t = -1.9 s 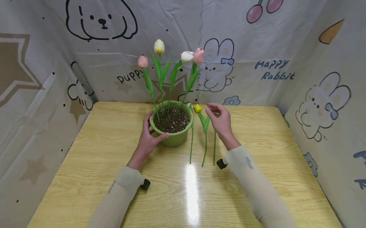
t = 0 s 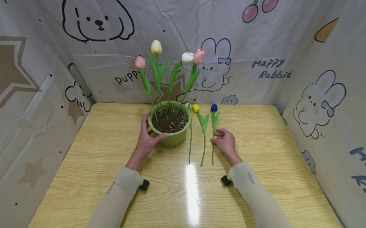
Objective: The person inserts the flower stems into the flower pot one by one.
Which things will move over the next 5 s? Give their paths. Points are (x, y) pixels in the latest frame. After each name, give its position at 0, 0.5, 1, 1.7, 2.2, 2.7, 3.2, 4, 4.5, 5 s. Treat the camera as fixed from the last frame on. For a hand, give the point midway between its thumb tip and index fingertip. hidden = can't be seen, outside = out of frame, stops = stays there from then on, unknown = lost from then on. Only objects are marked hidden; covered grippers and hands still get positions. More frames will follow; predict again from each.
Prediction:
blue tulip: (214, 125) (215, 126) (218, 126) (222, 122) (222, 113) (225, 107) (227, 98) (228, 84) (219, 80) (216, 81)
right hand: (212, 134) (213, 134) (217, 134) (219, 130) (218, 123) (217, 118) (216, 111) (212, 98) (205, 94) (203, 94)

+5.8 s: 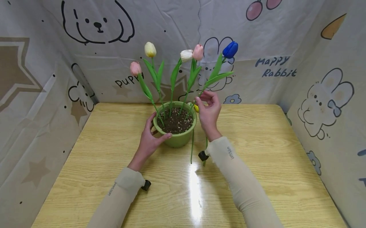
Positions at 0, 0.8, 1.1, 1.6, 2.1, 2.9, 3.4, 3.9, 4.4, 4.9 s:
blue tulip: (209, 82) (208, 83) (207, 84) (206, 84) (206, 82) (191, 87) (187, 86) (185, 87) (179, 91) (175, 92)
right hand: (199, 95) (197, 98) (196, 99) (196, 98) (195, 96) (184, 101) (181, 102) (180, 103) (177, 106) (174, 108)

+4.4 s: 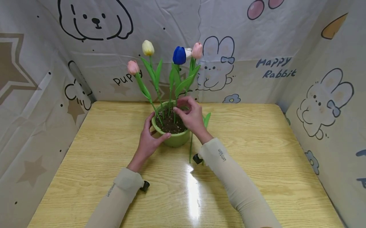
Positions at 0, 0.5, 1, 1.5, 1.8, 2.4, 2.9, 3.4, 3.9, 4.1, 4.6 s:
blue tulip: (178, 90) (174, 91) (172, 92) (171, 90) (173, 90) (172, 93) (171, 95) (171, 96) (171, 95) stops
right hand: (176, 105) (173, 107) (173, 109) (172, 106) (172, 105) (172, 109) (172, 111) (172, 112) (172, 113) (172, 112) (171, 109)

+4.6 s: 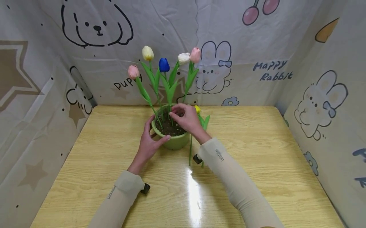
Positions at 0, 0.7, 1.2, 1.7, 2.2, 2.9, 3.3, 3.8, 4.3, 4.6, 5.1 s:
bright yellow tulip: (205, 127) (205, 127) (205, 127) (205, 127) (205, 127) (205, 131) (207, 131) (210, 126) (213, 121) (213, 118) (219, 105)
right hand: (171, 112) (180, 109) (201, 110) (211, 120) (210, 131) (204, 136) (206, 136) (210, 132) (211, 128) (212, 125) (214, 115)

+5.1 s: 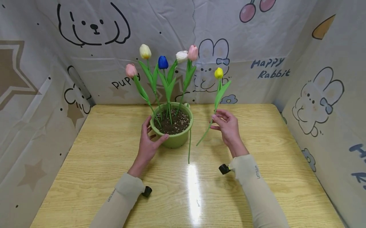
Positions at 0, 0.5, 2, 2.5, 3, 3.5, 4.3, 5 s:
bright yellow tulip: (217, 103) (220, 91) (205, 83) (199, 87) (195, 89) (194, 90) (188, 91) (188, 92)
right hand: (212, 113) (214, 102) (200, 93) (195, 97) (191, 100) (189, 102) (186, 106) (185, 107)

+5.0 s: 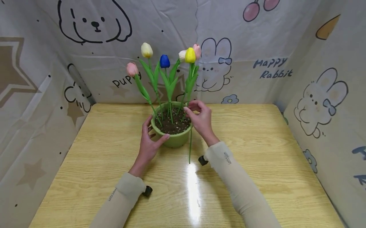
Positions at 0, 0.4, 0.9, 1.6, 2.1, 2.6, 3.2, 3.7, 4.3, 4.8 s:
blue tulip: (170, 91) (170, 91) (170, 91) (170, 91) (170, 91) (170, 91) (170, 91) (170, 91) (156, 88) (153, 88)
bright yellow tulip: (189, 91) (190, 91) (188, 92) (187, 94) (190, 93) (190, 92) (190, 92) (190, 92) (175, 87) (172, 86)
green flower pot with soil: (173, 124) (173, 124) (173, 124) (173, 125) (173, 125) (173, 125) (173, 124) (173, 125) (163, 121) (161, 120)
left hand: (159, 125) (160, 125) (160, 124) (160, 124) (159, 124) (159, 124) (155, 119) (154, 118) (147, 118) (145, 118)
right hand: (186, 106) (188, 106) (186, 106) (185, 108) (187, 107) (199, 106) (195, 124) (192, 127) (192, 128) (193, 130)

